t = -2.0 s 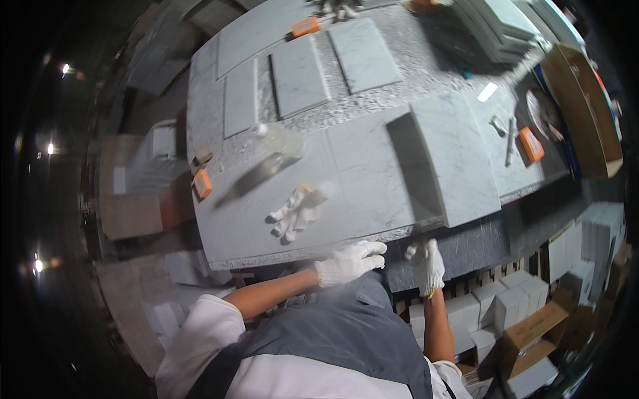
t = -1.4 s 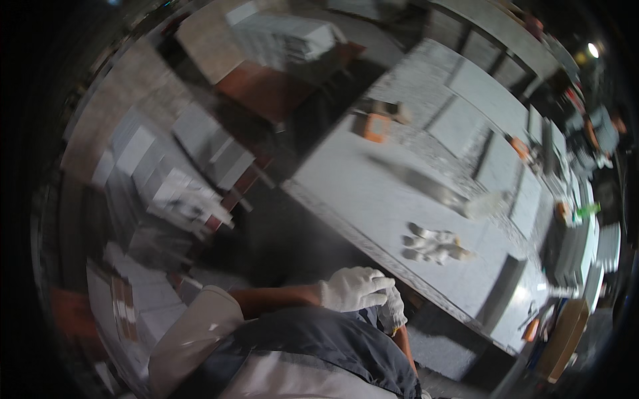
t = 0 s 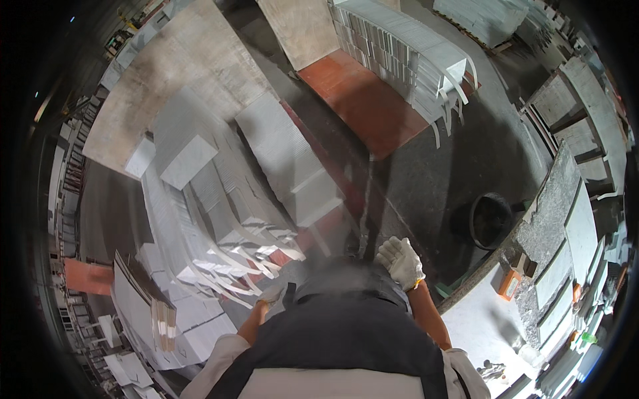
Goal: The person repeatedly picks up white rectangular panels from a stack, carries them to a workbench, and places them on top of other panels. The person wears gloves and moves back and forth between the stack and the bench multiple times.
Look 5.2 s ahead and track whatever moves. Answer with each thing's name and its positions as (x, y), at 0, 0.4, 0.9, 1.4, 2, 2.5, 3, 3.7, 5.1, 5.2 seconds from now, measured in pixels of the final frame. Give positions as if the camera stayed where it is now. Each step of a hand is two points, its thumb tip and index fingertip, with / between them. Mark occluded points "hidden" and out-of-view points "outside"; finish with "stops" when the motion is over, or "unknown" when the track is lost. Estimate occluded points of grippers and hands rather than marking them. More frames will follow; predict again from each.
left hand: (283, 287)/(282, 285) (311, 201)/(311, 199) (351, 176)/(350, 176) (321, 129)/(327, 136) (324, 54)/(329, 56) (317, 28)/(320, 29) (339, 6)/(337, 6) outside outside outside
right hand: (409, 240)/(395, 240) (417, 206)/(410, 213) (441, 137)/(437, 141) (414, 96)/(421, 95) (375, 26)/(375, 26) (380, 7)/(380, 7) (387, 1)/(388, 5) outside outside outside

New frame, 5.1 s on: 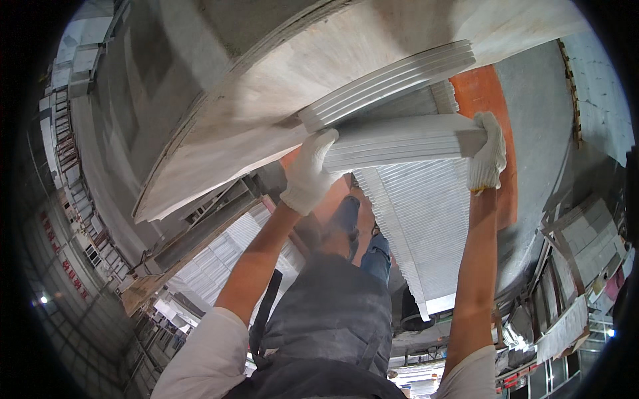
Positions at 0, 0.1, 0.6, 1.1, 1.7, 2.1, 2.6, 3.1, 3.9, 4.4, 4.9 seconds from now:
bunch of white marble panels: (399, 143) (400, 143) (401, 150) (402, 148) (375, 198) (369, 304) (378, 364) (356, 371) (354, 380) (362, 381) (353, 371)
left hand: (345, 166)/(333, 133) (343, 167)/(333, 133) (340, 179)/(326, 156) (346, 174)/(341, 151) (331, 222)/(323, 187) (342, 321)/(331, 292) (384, 376)/(393, 358) (387, 391)/(389, 374) outside/(389, 395) outside/(389, 393) (370, 386)/(373, 381)
right hand: (485, 111)/(477, 111) (485, 116)/(477, 117) (487, 104)/(473, 108) (487, 103)/(460, 98) (464, 189)/(446, 179) (414, 307)/(417, 292) (381, 387)/(387, 372) (327, 385)/(335, 370) (301, 375)/(312, 367) (315, 378)/(325, 372) (315, 367)/(323, 363)

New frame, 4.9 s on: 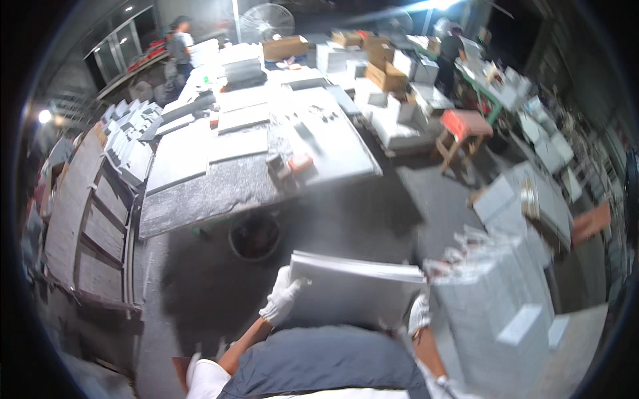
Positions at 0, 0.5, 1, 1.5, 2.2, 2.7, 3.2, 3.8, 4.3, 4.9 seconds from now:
bunch of white marble panels: (354, 290) (375, 247) (366, 195) (354, 168) (345, 155) (344, 157) (343, 151) (342, 152) (341, 162) (340, 159)
left hand: (310, 278)/(306, 268) (335, 222)/(330, 225) (324, 173)/(325, 182) (304, 171)/(315, 180) (302, 181)/(312, 178) (303, 182)/(305, 180) (308, 160)/(303, 160) (304, 165)/(309, 165) (338, 186)/(311, 178) (339, 169)/(327, 170)
right hand: (431, 300)/(413, 298) (438, 263)/(423, 263) (428, 201)/(415, 203) (383, 146)/(375, 150) (350, 127)/(348, 135) (353, 130)/(347, 134) (346, 127)/(337, 136) (353, 128)/(344, 137) stops

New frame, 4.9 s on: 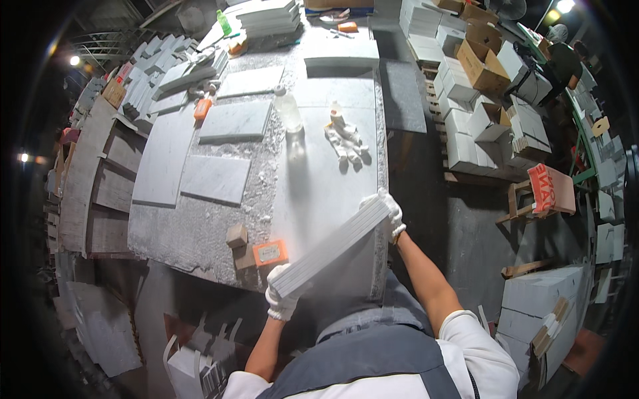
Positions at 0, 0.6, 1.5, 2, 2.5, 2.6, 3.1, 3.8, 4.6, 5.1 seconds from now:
bunch of white marble panels: (332, 251) (382, 274) (452, 189) (454, 139) (445, 110) (441, 105) (407, 84) (334, 54) (333, 58) (327, 48)
left hand: (312, 282)/(299, 272) (365, 312)/(345, 294) (443, 182)/(427, 165) (444, 119)/(420, 115) (437, 95)/(408, 98) (432, 92)/(405, 96) (387, 59)/(383, 67) (304, 42)/(303, 53) (303, 44)/(303, 56) (345, 45)/(336, 41)
right hand: (381, 192)/(365, 204) (427, 222)/(421, 234) (489, 191)/(478, 190) (486, 145)/(475, 145) (471, 109)/(462, 112) (468, 105)/(459, 108) (451, 84)/(440, 92) (368, 46)/(375, 69) (371, 48)/(371, 60) (424, 73)/(429, 75)

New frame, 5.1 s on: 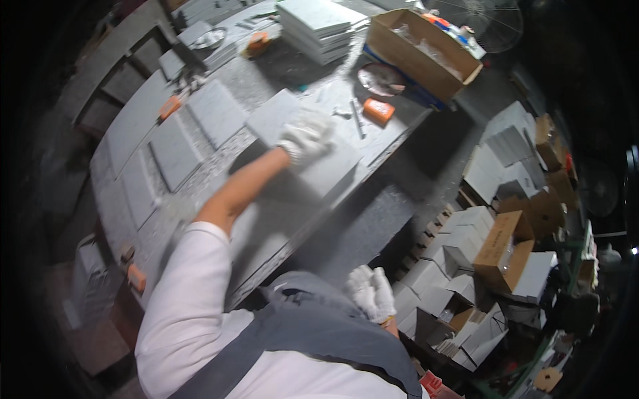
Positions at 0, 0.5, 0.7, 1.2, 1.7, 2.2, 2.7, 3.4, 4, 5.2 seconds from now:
left hand: (328, 147)/(327, 129) (348, 311)/(347, 296) (325, 328)/(320, 319) (284, 357)/(283, 353) (226, 393)/(230, 390) (203, 393)/(204, 388) (200, 389)/(205, 388) (152, 350)/(154, 348) (126, 350)/(131, 349) (82, 337)/(86, 337)
right hand: (375, 264)/(371, 277) (385, 294)/(378, 303) (372, 297)/(366, 307) (306, 315)/(301, 321) (207, 363)/(210, 362) (167, 345)/(164, 341) (177, 337)/(177, 335) (154, 294)/(158, 293) (98, 312)/(100, 311) (83, 301)/(85, 297)

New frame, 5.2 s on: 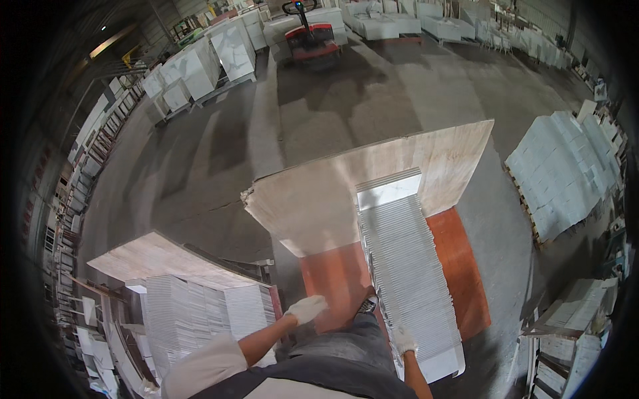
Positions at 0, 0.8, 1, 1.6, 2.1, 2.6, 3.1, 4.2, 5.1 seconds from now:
bunch of white marble panels: (388, 189) (392, 188) (392, 191) (391, 198) (390, 203) (389, 213) (389, 219) (360, 286) (400, 331)
left hand: (325, 306)/(324, 301) (368, 203)/(367, 188) (367, 201)/(367, 183) (363, 204)/(361, 190) (362, 213)/(355, 202) (360, 220)/(354, 208) (360, 219)/(355, 205) (335, 260)/(323, 264) (394, 285)/(386, 277)
right hand: (392, 329)/(397, 326) (399, 218)/(405, 198) (390, 197)/(390, 178) (393, 188)/(389, 182) (403, 191)/(412, 181) (416, 197)/(419, 186) (423, 205)/(422, 199) (389, 274)/(387, 280) (427, 344)/(425, 342)

